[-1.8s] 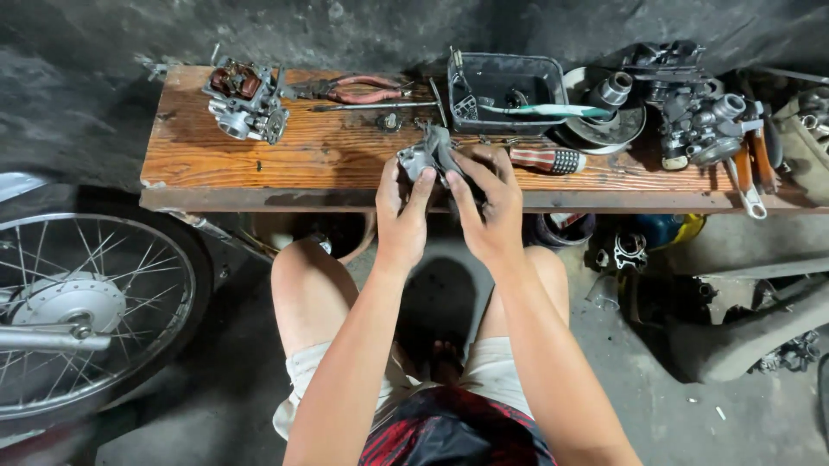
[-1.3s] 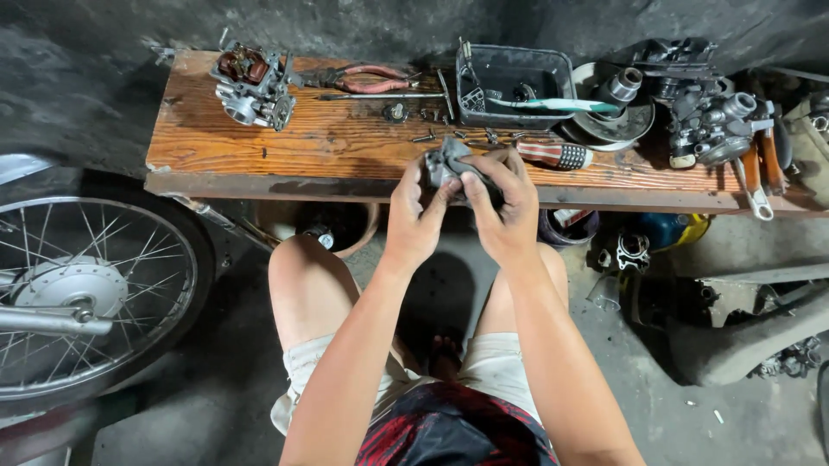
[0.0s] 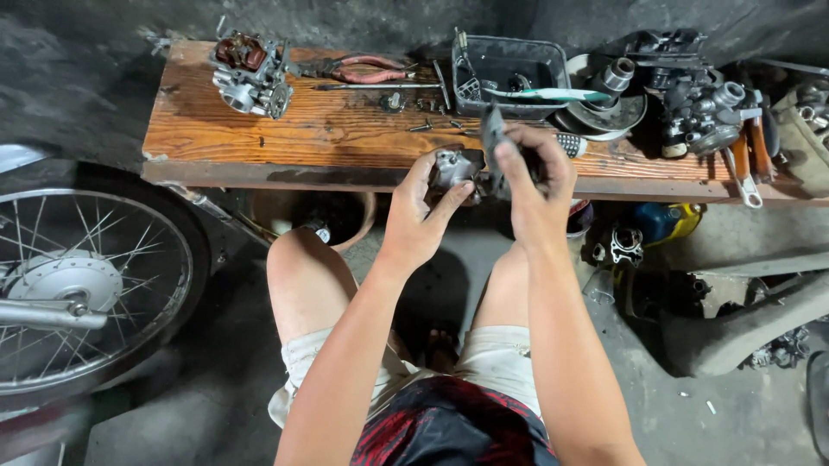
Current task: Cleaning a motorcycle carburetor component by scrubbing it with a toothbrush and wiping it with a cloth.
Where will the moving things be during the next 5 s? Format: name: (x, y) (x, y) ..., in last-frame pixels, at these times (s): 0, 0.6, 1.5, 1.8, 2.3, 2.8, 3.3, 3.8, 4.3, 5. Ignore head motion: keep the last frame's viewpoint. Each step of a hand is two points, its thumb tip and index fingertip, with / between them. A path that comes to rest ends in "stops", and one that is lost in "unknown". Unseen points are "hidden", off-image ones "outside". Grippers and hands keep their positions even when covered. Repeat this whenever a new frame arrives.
silver carburetor float bowl: (456, 171) (447, 164) (453, 173) (458, 171) (455, 173) (457, 181) (465, 190) (458, 195) (462, 182) (451, 178)
grey cloth rag: (494, 142) (458, 157) (472, 175) (483, 169) (492, 179) (475, 176) (499, 182) (476, 178) (475, 192) (472, 187)
left hand: (469, 181)/(461, 154) (457, 187)/(449, 185) (472, 185)/(457, 154) (464, 193)/(465, 158) (469, 189)/(462, 160) (470, 203)/(464, 184) (482, 204)/(477, 172) (471, 204)/(463, 186) (462, 199)/(462, 157) (472, 195)/(462, 179)
right hand: (503, 142)/(505, 142) (466, 161)/(473, 157) (469, 175)/(468, 154) (455, 184)/(458, 172) (489, 188)/(485, 186) (485, 170)/(476, 157) (486, 169)/(482, 159) (465, 179)/(476, 163) (456, 194)/(466, 178) (478, 185)/(467, 165)

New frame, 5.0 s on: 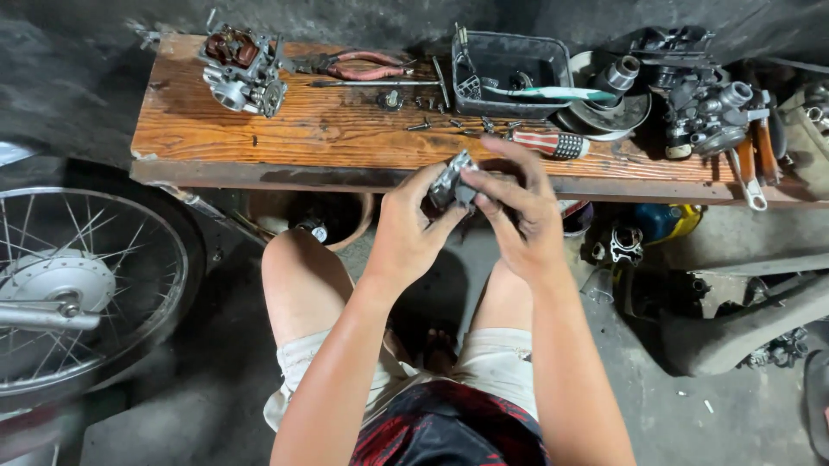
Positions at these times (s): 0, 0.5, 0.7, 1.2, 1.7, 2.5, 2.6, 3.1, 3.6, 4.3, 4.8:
silver carburetor float bowl: (449, 181) (459, 181) (446, 176) (462, 178) (463, 173) (454, 145) (447, 145) (447, 144) (452, 145) (449, 144) (445, 145)
grey cloth rag: (471, 192) (510, 205) (497, 215) (488, 163) (439, 189) (432, 159) (422, 150) (420, 163) (428, 139) (420, 172) (429, 169)
left hand: (471, 199)/(461, 183) (482, 200)/(473, 194) (455, 190)/(451, 183) (471, 192)/(467, 165) (463, 181)/(454, 157) (448, 160)/(444, 147) (434, 143)/(429, 137) (428, 162)/(428, 156) (437, 135)/(435, 128) (431, 169)/(428, 159) (438, 179)/(442, 170)
right hand: (478, 189)/(466, 168) (481, 192)/(486, 179) (470, 203)/(477, 198) (500, 178)/(496, 171) (445, 204)/(475, 147) (436, 169)/(465, 121) (433, 171)/(466, 121) (434, 164)/(473, 124) (442, 171)/(472, 134) (438, 167)/(475, 128) (437, 173)/(468, 123)

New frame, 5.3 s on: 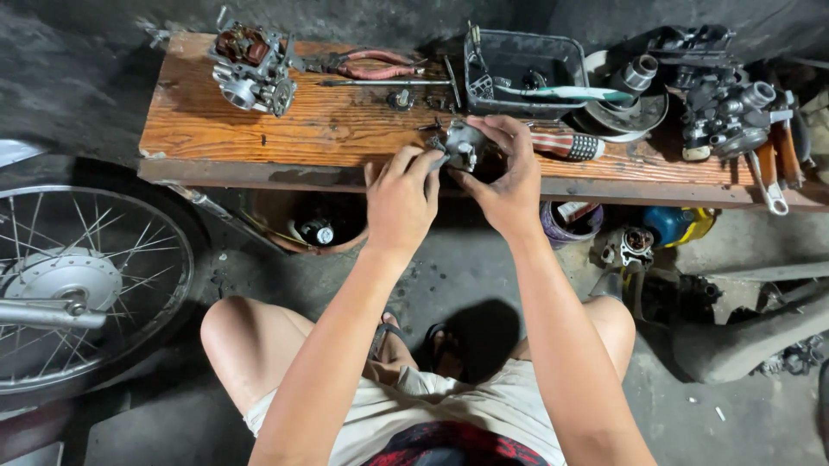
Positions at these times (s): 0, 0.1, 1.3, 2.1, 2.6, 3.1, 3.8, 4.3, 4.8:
silver carburetor float bowl: (462, 145) (465, 148) (450, 157) (453, 171) (443, 208) (433, 185) (433, 181) (435, 174) (440, 173)
grey cloth rag: (437, 162) (438, 163) (472, 176) (487, 162) (471, 174) (444, 164) (451, 178) (459, 168) (468, 162)
left hand: (434, 170)/(440, 157) (434, 174)/(440, 162) (452, 152)/(451, 135) (446, 159)/(463, 149) (451, 186)/(456, 166) (422, 147)/(437, 175) (411, 159)/(426, 180) (414, 152)/(428, 171) (414, 149)/(441, 150)
right hand: (451, 170)/(490, 121) (451, 169)/(489, 123) (487, 153)/(477, 136) (513, 153)/(504, 149) (496, 151)/(495, 145) (445, 187)/(443, 171) (460, 186)/(447, 183) (454, 194)/(447, 176) (459, 187)/(467, 176)

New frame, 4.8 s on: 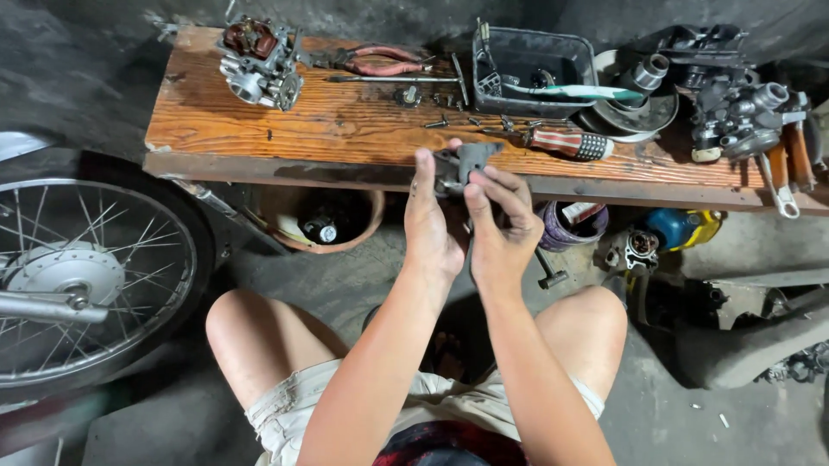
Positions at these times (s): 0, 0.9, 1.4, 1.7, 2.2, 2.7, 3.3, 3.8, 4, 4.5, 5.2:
silver carburetor float bowl: (447, 172) (455, 171) (444, 172) (454, 179) (455, 179) (461, 162) (471, 173) (461, 182) (459, 180) (446, 162) (462, 168)
grey cloth rag: (475, 162) (489, 190) (489, 174) (494, 177) (498, 172) (485, 188) (499, 189) (497, 193) (496, 184) (502, 194) (501, 179)
left hand: (422, 148)/(448, 150) (454, 169)/(447, 138) (429, 175)/(427, 147) (450, 176)/(441, 146) (443, 178)/(440, 146) (440, 164)/(441, 134) (451, 165)/(463, 146) (471, 183)/(472, 160) (472, 180)/(473, 154) (439, 163)/(432, 139) (472, 165)/(451, 150)
right hand: (466, 187)/(474, 176) (468, 185)/(490, 175) (481, 180)/(488, 170) (472, 185)/(490, 173) (492, 172)/(499, 164) (472, 195)/(483, 189) (499, 176)/(508, 167) (478, 177)/(486, 164) (485, 183)/(496, 157) (497, 181)/(511, 170) (493, 176)/(499, 180)

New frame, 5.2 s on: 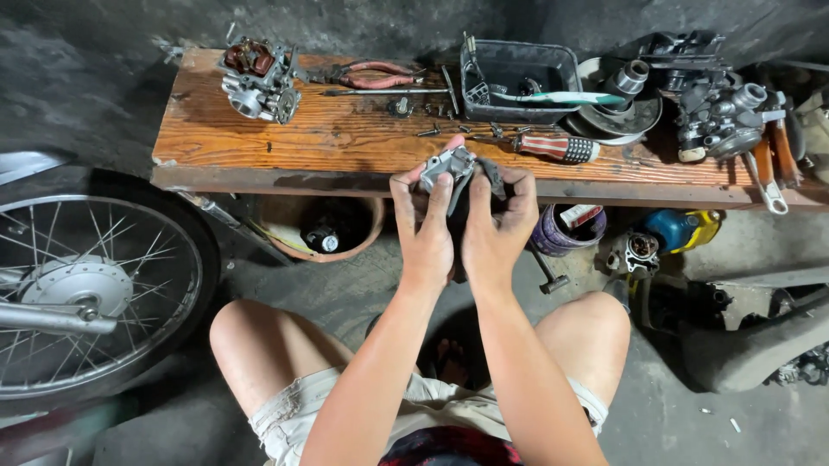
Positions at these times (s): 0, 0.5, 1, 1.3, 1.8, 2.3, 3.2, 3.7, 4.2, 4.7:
silver carburetor float bowl: (448, 170) (431, 165) (446, 190) (433, 193) (430, 204) (426, 198) (440, 201) (440, 216) (441, 216) (450, 229)
grey cloth rag: (488, 180) (463, 211) (469, 216) (456, 224) (457, 206) (455, 226) (448, 238) (472, 205) (463, 199) (500, 178)
left hand: (457, 166)/(437, 153) (426, 163)/(409, 152) (400, 166)/(441, 146) (409, 167)/(442, 152) (427, 157)/(463, 147) (408, 169)/(433, 163) (423, 170)/(452, 163) (426, 185)/(460, 165) (430, 167)/(463, 158) (433, 196)/(463, 188)
right hand: (480, 177)/(487, 181) (441, 201)/(453, 204) (467, 197)/(476, 194) (441, 209)/(453, 200) (449, 182)/(450, 173) (458, 214)/(467, 220) (425, 218)/(426, 206) (482, 170)/(469, 169) (449, 184)/(462, 180) (500, 151)/(512, 146)

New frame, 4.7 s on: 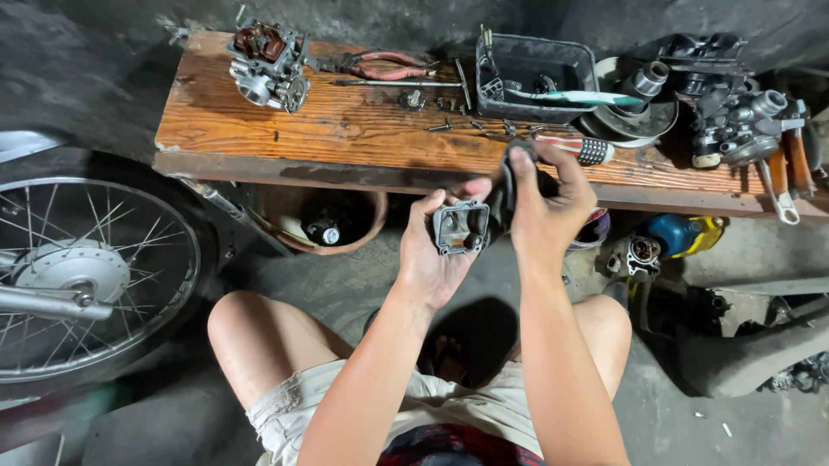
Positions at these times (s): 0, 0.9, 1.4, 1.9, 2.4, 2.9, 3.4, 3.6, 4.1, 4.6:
silver carburetor float bowl: (460, 228) (441, 195) (442, 186) (448, 170) (439, 167) (440, 187) (431, 179) (427, 182) (413, 194) (336, 192)
grey cloth rag: (514, 179) (468, 235) (460, 226) (473, 197) (460, 236) (441, 243) (454, 246) (478, 216) (436, 214) (395, 60)
left hand: (444, 194)/(475, 187) (418, 178)/(444, 171) (417, 167)/(445, 163) (429, 151)/(453, 137) (420, 146)/(435, 120) (403, 151)/(437, 152) (389, 151)/(419, 162) (380, 152)/(413, 165) (370, 169)/(399, 187) (295, 172)/(316, 179)
right hand: (515, 150)/(528, 146) (455, 218)/(448, 217) (455, 215)/(448, 200) (460, 190)/(467, 167) (471, 208)/(461, 203) (427, 229)/(427, 194) (461, 214)/(454, 220) (508, 192)/(504, 190) (446, 212)/(446, 208) (418, 62)/(424, 55)

